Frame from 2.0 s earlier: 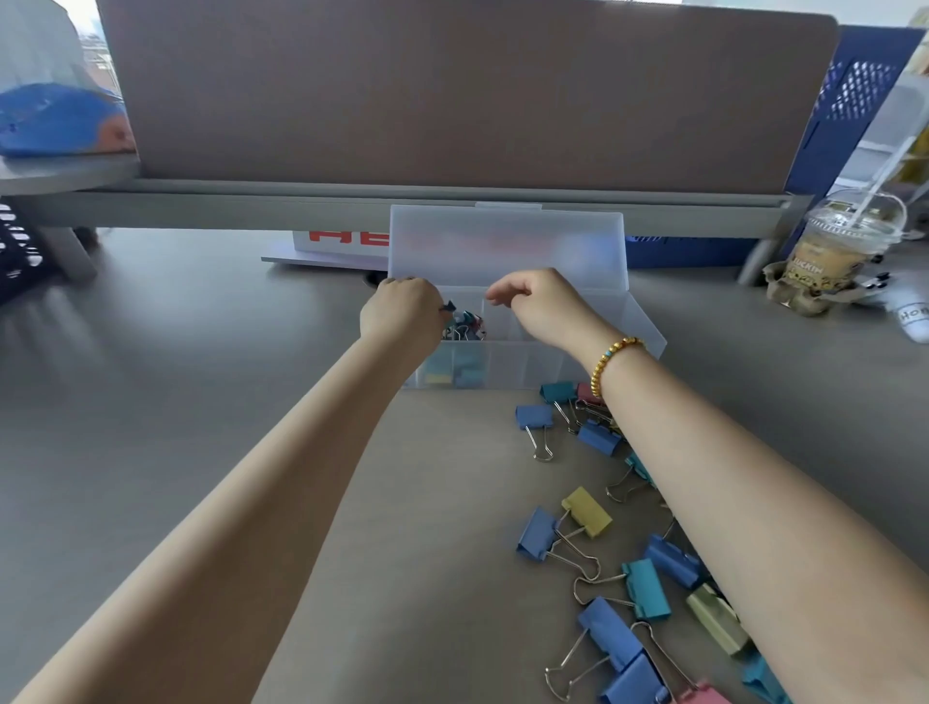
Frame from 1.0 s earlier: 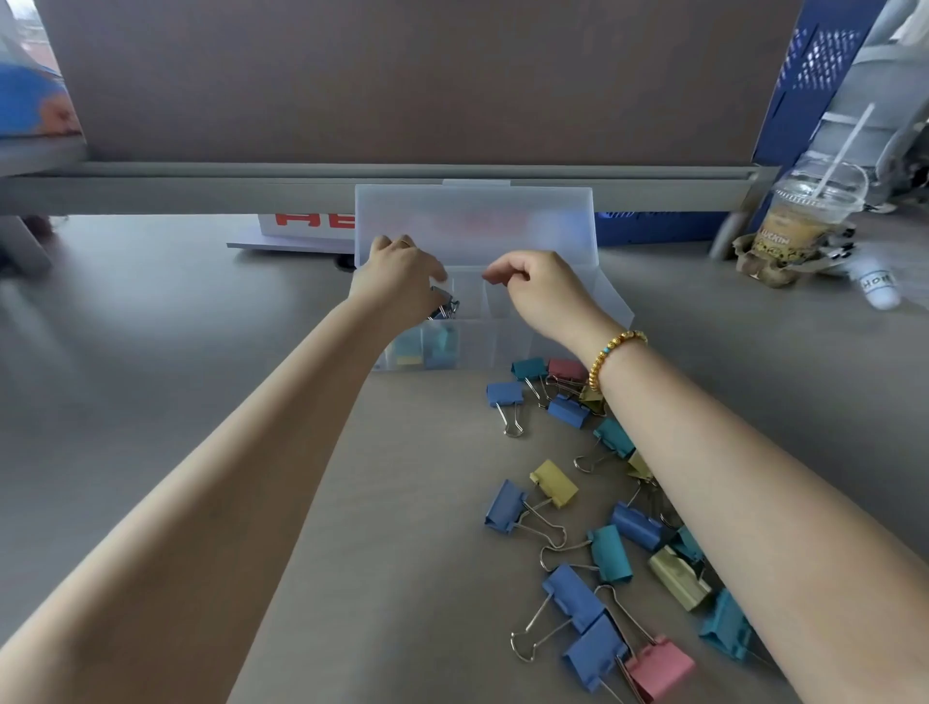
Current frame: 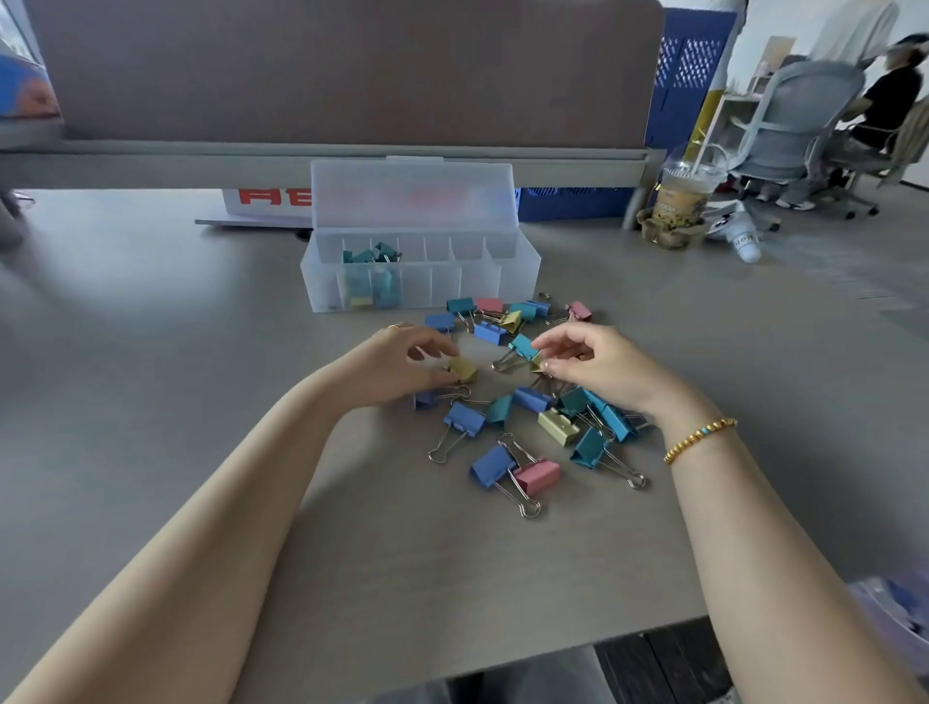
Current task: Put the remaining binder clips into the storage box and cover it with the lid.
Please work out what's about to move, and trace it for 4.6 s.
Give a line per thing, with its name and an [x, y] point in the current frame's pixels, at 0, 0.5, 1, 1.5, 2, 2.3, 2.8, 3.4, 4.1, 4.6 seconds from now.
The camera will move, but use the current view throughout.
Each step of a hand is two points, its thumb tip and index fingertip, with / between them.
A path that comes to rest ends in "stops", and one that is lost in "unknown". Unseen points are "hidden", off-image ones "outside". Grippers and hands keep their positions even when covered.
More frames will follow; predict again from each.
blue binder clip: [425, 398] [409, 371] [398, 339] hidden hidden hidden hidden hidden hidden hidden
yellow binder clip: [462, 369] [462, 369] [462, 369] [453, 368] [435, 347] [430, 329] [384, 226] [372, 193] stops
teal binder clip: [499, 411] [507, 392] [511, 360] [562, 340] hidden hidden hidden hidden hidden [438, 238]
teal binder clip: [524, 347] [524, 347] [524, 347] [524, 347] [493, 318] [474, 299] [439, 266] [414, 255] [415, 265] [415, 265]
left hand: [458, 375]/[461, 352] [441, 392]/[428, 362] [431, 345]/[426, 331] [471, 376]/[440, 340] [429, 366]/[413, 355] [420, 342]/[408, 353] [370, 233]/[387, 238] [357, 192]/[368, 203] stops
right hand: [538, 364]/[525, 349] [484, 394]/[482, 378] [491, 361]/[492, 334] [545, 337]/[535, 315] [527, 349]/[495, 333] [516, 345]/[486, 331] [433, 223]/[435, 238] [410, 222]/[412, 238] [407, 216]/[431, 214] [414, 215]/[433, 242]

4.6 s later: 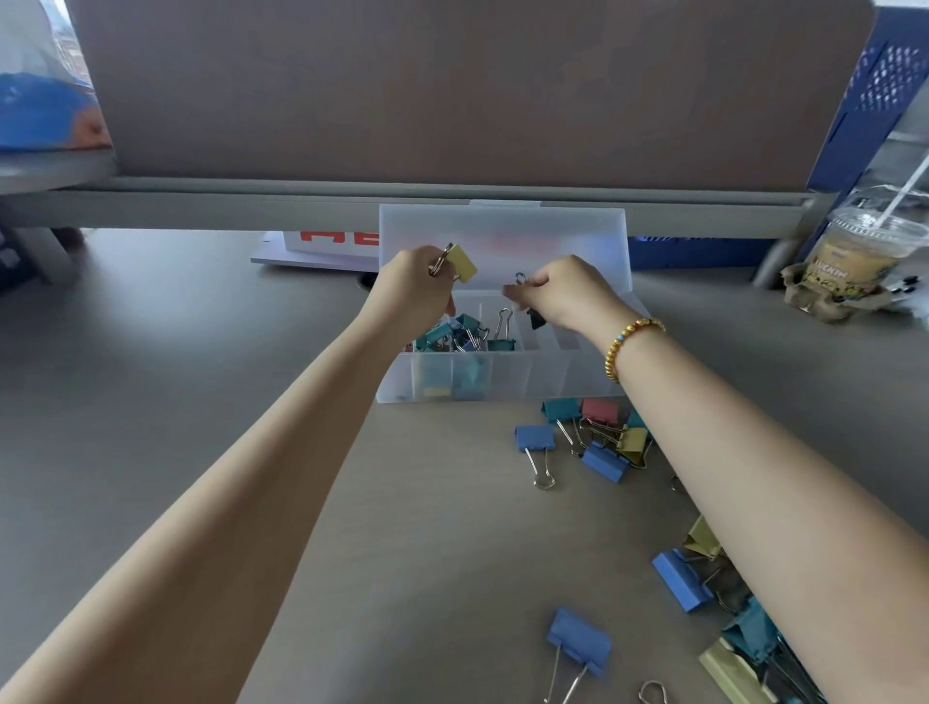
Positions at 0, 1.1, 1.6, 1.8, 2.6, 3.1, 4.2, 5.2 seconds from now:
blue binder clip: hidden hidden hidden hidden hidden [499, 285] [501, 345] hidden
yellow binder clip: [460, 263] [480, 274] [502, 347] [495, 345] [495, 345] [495, 345] hidden hidden
teal binder clip: [534, 315] [500, 344] hidden hidden hidden hidden hidden hidden
left hand: [440, 262]/[455, 273] [460, 271]/[463, 296] [508, 337]/[486, 336] [518, 303]/[491, 316] [498, 309]/[471, 303] [521, 294]/[501, 275] [491, 304]/[492, 316] [561, 470]/[554, 422]
right hand: [506, 284]/[524, 316] [510, 286]/[501, 298] [544, 293]/[524, 305] [546, 287]/[526, 291] [518, 302]/[503, 301] [527, 262]/[526, 282] [550, 310]/[496, 311] [648, 447]/[600, 427]

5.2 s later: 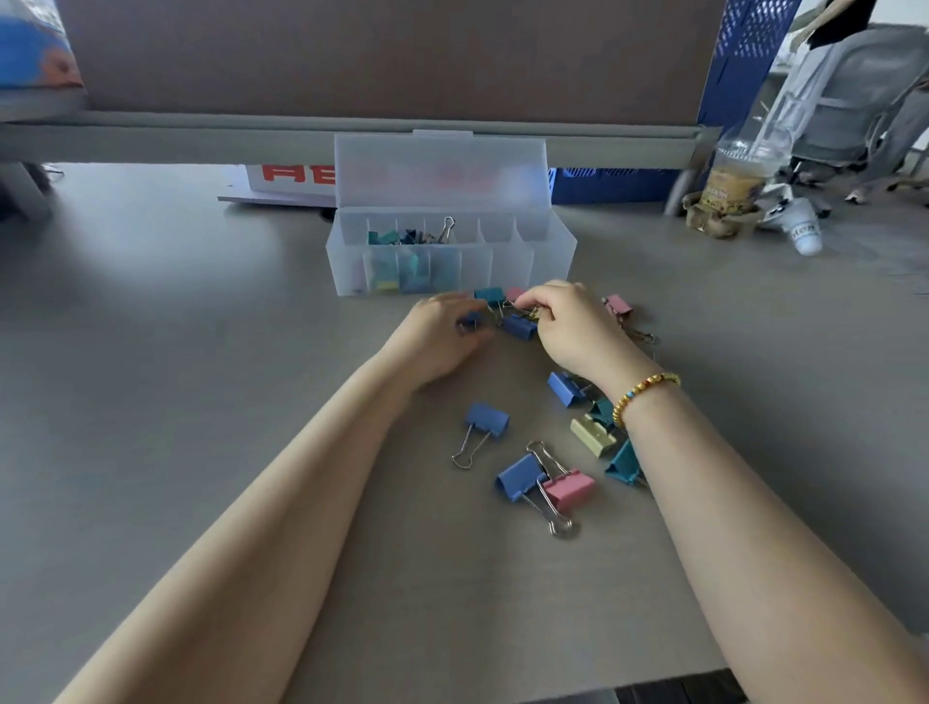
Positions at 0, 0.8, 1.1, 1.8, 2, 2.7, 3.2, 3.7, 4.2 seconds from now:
blue binder clip: [470, 318] [486, 350] [515, 382] [457, 330] [446, 339] [457, 342] [422, 215] [412, 202] [409, 202]
blue binder clip: [518, 327] [525, 341] [540, 345] [565, 334] [565, 331] [540, 334] [447, 198] [428, 207] [437, 209]
left hand: [484, 331]/[481, 301] [434, 324]/[461, 297] [505, 359]/[482, 349] [457, 327]/[446, 316] [448, 353]/[480, 332] [474, 313]/[453, 340] [414, 181]/[416, 198] [400, 167]/[401, 182] [396, 164]/[396, 179]
right hand: [548, 306]/[515, 299] [522, 340]/[510, 319] [523, 351]/[522, 342] [551, 329]/[555, 317] [548, 327]/[542, 323] [526, 292]/[535, 312] [471, 185]/[463, 202] [460, 211]/[453, 225] [459, 198]/[460, 208]

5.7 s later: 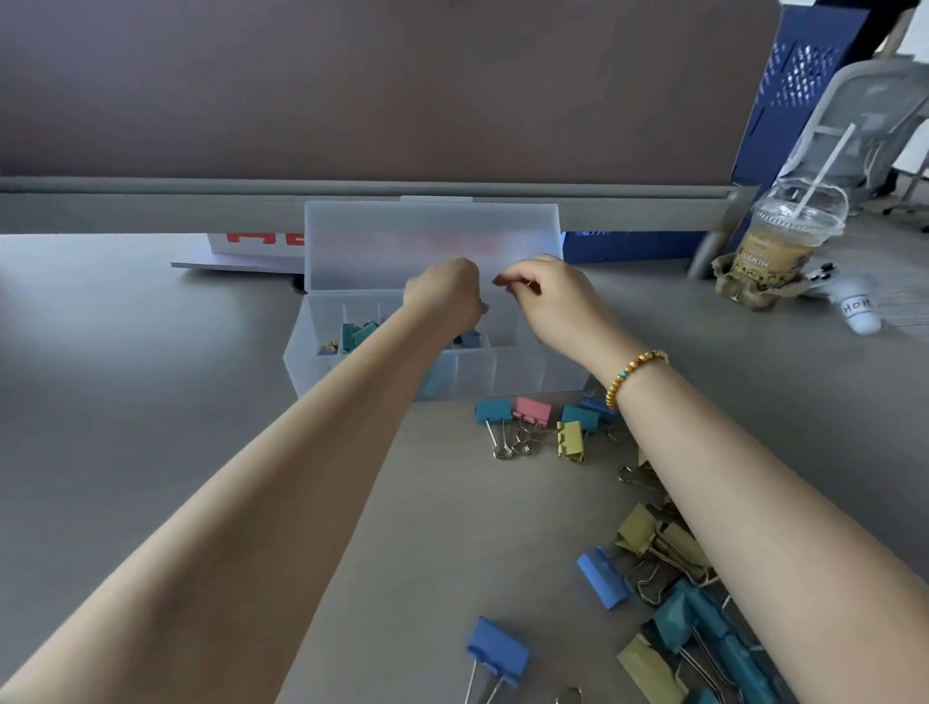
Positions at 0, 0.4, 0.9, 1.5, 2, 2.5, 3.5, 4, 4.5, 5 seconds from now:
teal binder clip: [493, 411] [493, 411] [476, 429] hidden hidden hidden hidden hidden hidden hidden
small pink binder clip: [533, 411] [533, 411] [533, 411] [533, 411] [530, 432] [483, 348] [421, 258] stops
small yellow binder clip: [570, 438] [570, 438] hidden hidden hidden [538, 344] hidden hidden hidden [469, 323]
left hand: [482, 302]/[466, 302] [495, 338]/[496, 338] [498, 465]/[490, 408] [488, 463]/[443, 457] [492, 438]/[484, 424] [423, 357]/[428, 375] [379, 271]/[395, 290] stops
right hand: [517, 273]/[494, 271] [559, 330]/[534, 328] [518, 458]/[520, 397] [543, 451]/[553, 433] [565, 418]/[567, 413] [556, 296]/[552, 321] [472, 321]/[478, 327] [483, 304]/[479, 312] [458, 289]/[480, 308] [461, 273]/[460, 280]

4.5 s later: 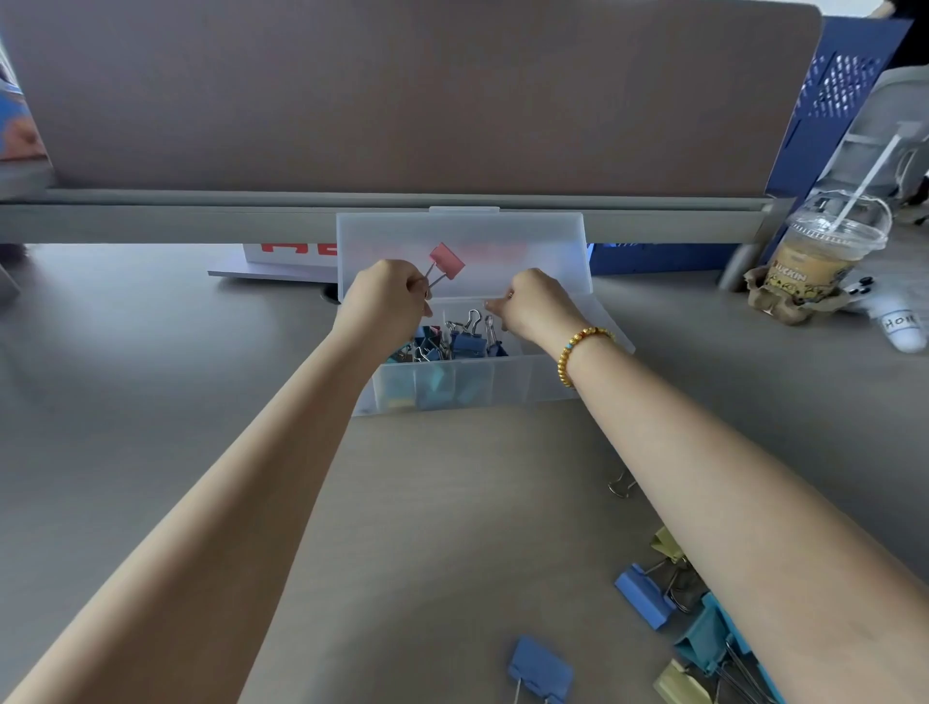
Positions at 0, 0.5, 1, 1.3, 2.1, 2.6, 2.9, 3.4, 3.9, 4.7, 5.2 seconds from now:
small pink binder clip: [446, 261] [449, 264] [457, 269] [506, 283] [496, 334] [497, 333] [494, 341] stops
small yellow binder clip: hidden [502, 334] [497, 388] stops
blue binder clip: [540, 669] [540, 669] [540, 669] [540, 669] [540, 669] [540, 669] [540, 669] [544, 594] [545, 559] hidden hidden
blue binder clip: outside outside outside outside outside outside outside outside outside [580, 682] [520, 543]
blue binder clip: [644, 597] [644, 597] [644, 597] [644, 597] [644, 597] [644, 597] [644, 597] [644, 597] [644, 590] [638, 510] [569, 391]
left hand: [406, 279]/[423, 295] [411, 282]/[426, 297] [421, 283]/[434, 297] [478, 294]/[477, 314] [494, 261]/[493, 274] [451, 273]/[461, 280] [460, 362]/[477, 379] [562, 614]/[519, 534] [544, 562]/[526, 518] [604, 690]/[560, 587] [536, 568]/[524, 510]
right hand: [488, 299]/[510, 319] [493, 284]/[490, 291] [503, 331]/[501, 341] [502, 277]/[489, 286] [489, 285]/[480, 294] [497, 324]/[509, 343] [573, 338]/[546, 335] [646, 469]/[602, 452] [650, 603]/[618, 531] [629, 526]/[646, 495] [560, 402]/[572, 394]

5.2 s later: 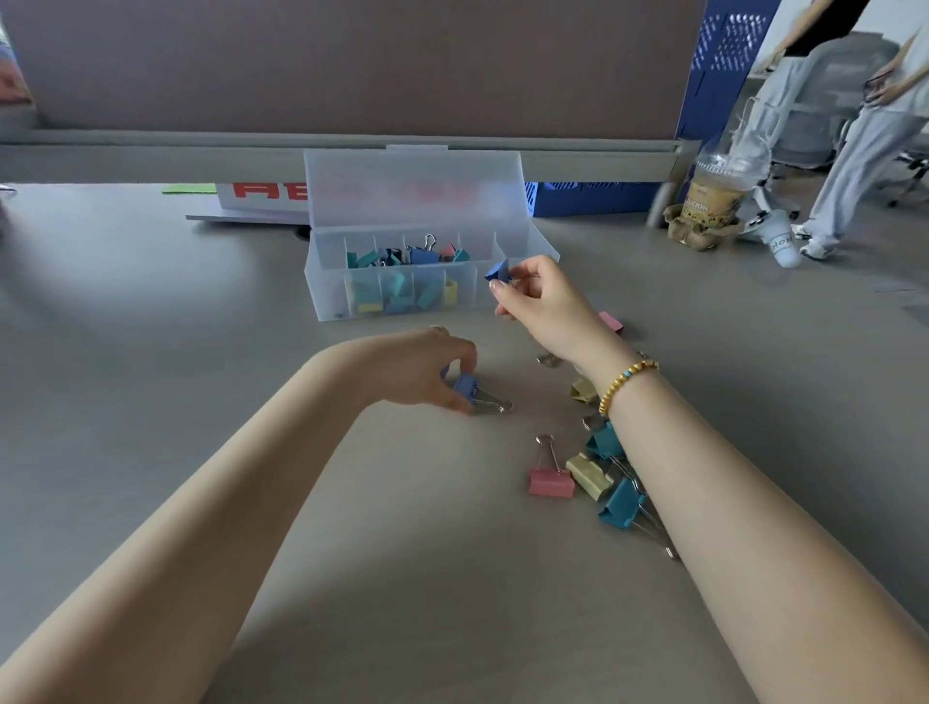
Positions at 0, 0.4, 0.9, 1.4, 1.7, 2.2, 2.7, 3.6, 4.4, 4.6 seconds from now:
blue binder clip: [463, 386] [430, 274] [392, 208] [409, 203] [423, 203] [493, 239] [493, 245] [493, 256] stops
blue binder clip: [498, 273] [480, 221] [462, 232] [446, 242] stops
left hand: [476, 405]/[469, 372] [453, 283]/[427, 276] [412, 207]/[384, 214] [427, 204]/[398, 212] [441, 208]/[414, 211] [406, 199]/[410, 190] [432, 187]/[435, 191] [571, 336]/[559, 303] [527, 304]/[538, 317] [545, 291]/[533, 313]
right hand: [491, 280]/[503, 279] [493, 221]/[493, 259] [451, 222]/[465, 253] [457, 229]/[481, 247] [497, 192]/[481, 206] [508, 204]/[511, 216] [471, 237]/[475, 237] [620, 298]/[593, 283] [587, 348]/[584, 303] [591, 347]/[584, 306]

